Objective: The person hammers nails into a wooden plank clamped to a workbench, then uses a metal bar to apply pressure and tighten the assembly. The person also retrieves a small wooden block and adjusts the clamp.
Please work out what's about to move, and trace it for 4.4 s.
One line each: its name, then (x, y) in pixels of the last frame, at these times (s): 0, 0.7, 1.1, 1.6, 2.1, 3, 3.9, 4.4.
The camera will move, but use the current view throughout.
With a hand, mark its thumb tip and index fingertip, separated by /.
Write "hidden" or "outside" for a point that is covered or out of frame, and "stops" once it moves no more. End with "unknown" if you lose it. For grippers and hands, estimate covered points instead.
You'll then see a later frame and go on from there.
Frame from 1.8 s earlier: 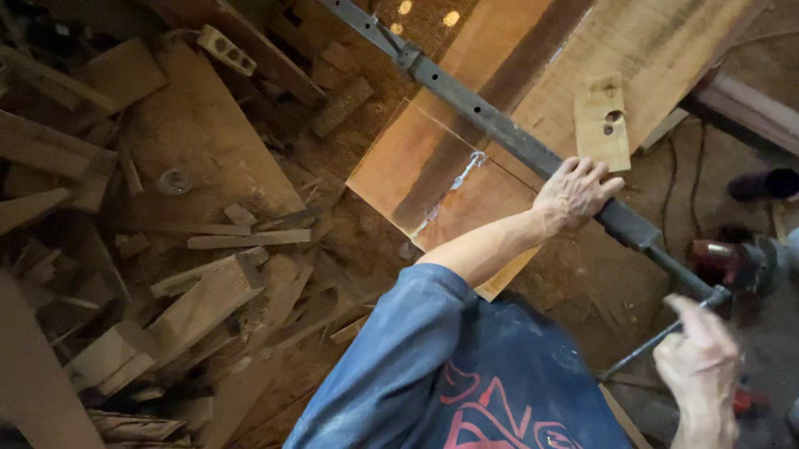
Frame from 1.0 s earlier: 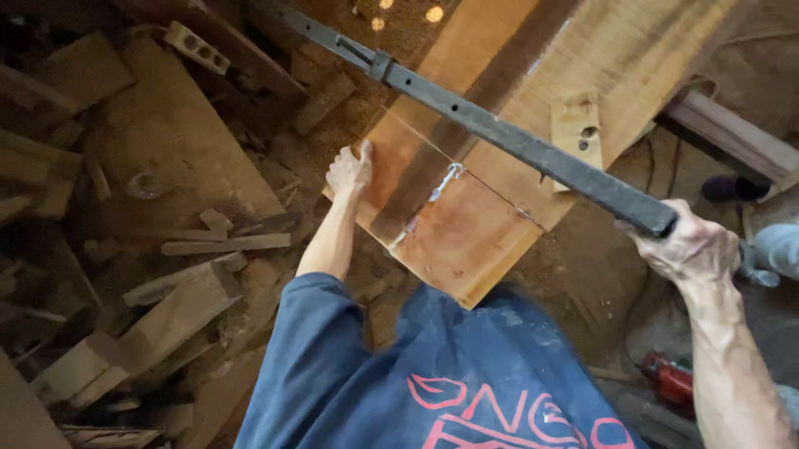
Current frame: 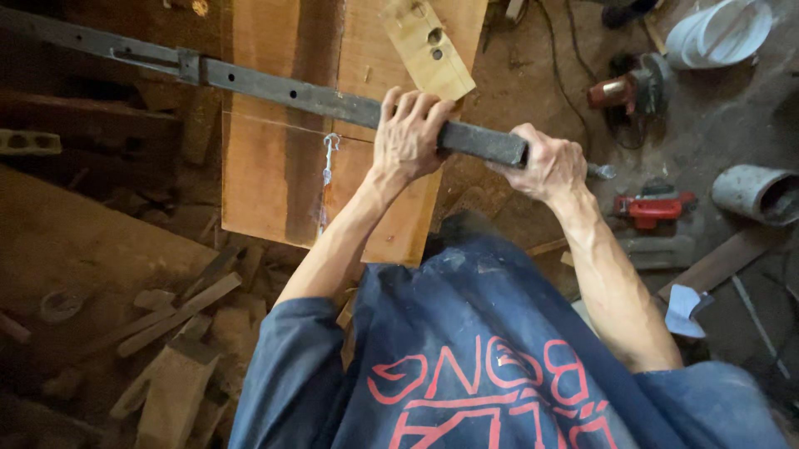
long metal bar clamp: (322, 101) (319, 87) (336, 90) (355, 105) (350, 104) (350, 106) (369, 107) (369, 103)
small wooden block with holes: (427, 51) (427, 51) (427, 51) (427, 51) (427, 51) (450, 47) (494, 206) (472, 182)
left hand: (448, 147)/(451, 103) (318, 142)/(287, 117) (229, 175)/(238, 191) (243, 185)/(253, 203) (437, 165)/(422, 119) (482, 135)/(485, 117) (480, 156)/(494, 126) (482, 151)/(497, 129)
right hand: (492, 160)/(514, 139) (501, 144)/(533, 114) (501, 148)/(522, 117) (518, 164)/(537, 136) (511, 166)/(532, 136) (480, 67)/(504, 41) (530, 191)/(527, 177) (505, 155)/(497, 145)

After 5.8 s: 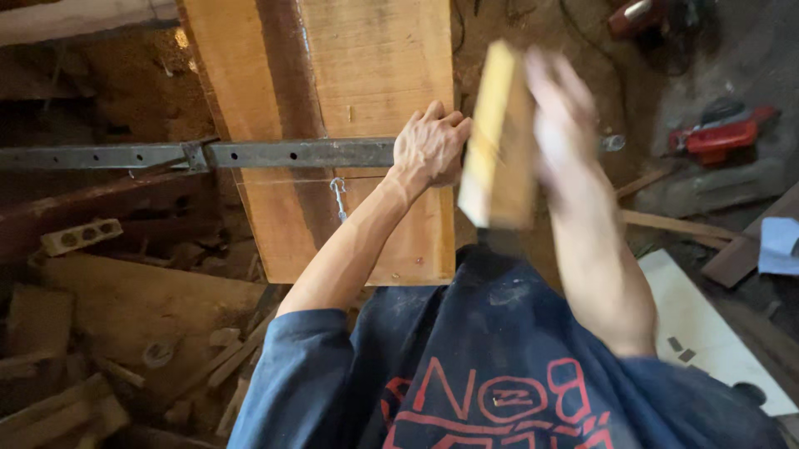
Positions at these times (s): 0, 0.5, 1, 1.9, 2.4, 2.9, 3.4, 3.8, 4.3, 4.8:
small wooden block with holes: (499, 137) (376, 81) (376, 81) (376, 81) (373, 81) (383, 75) (523, 220) (464, 141) (464, 146) (466, 149)
left hand: (454, 153)/(463, 129) (465, 142)/(468, 135) (460, 150)/(465, 133) (458, 158)/(465, 134) (467, 135)/(467, 107) (459, 165)/(459, 125) (456, 164)/(471, 123) (464, 168)/(483, 106) (472, 171)/(480, 105) (469, 168)/(475, 115)
right hand: (535, 72)/(523, 63) (626, 150)/(602, 158) (759, 104)/(657, 157) (650, 146)/(611, 171) (383, 103)/(433, 24) (393, 74)/(414, 46) (530, 197)/(527, 189) (482, 139)/(457, 137) (472, 143)/(451, 133) (486, 156)/(486, 153)

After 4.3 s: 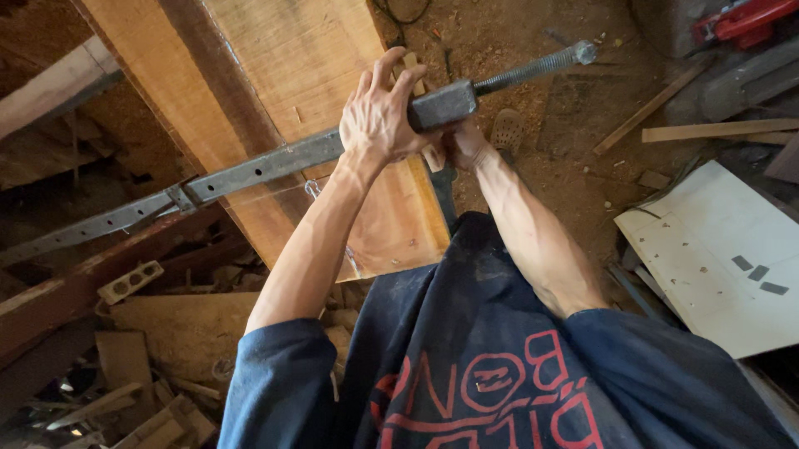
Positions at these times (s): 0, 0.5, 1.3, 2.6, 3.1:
left hand: (433, 137)/(421, 66) (429, 135)/(419, 78) (426, 134)/(418, 84) stops
right hand: (434, 106)/(414, 101) (457, 114)/(458, 110) (532, 76)/(550, 58) outside outside/(552, 2)

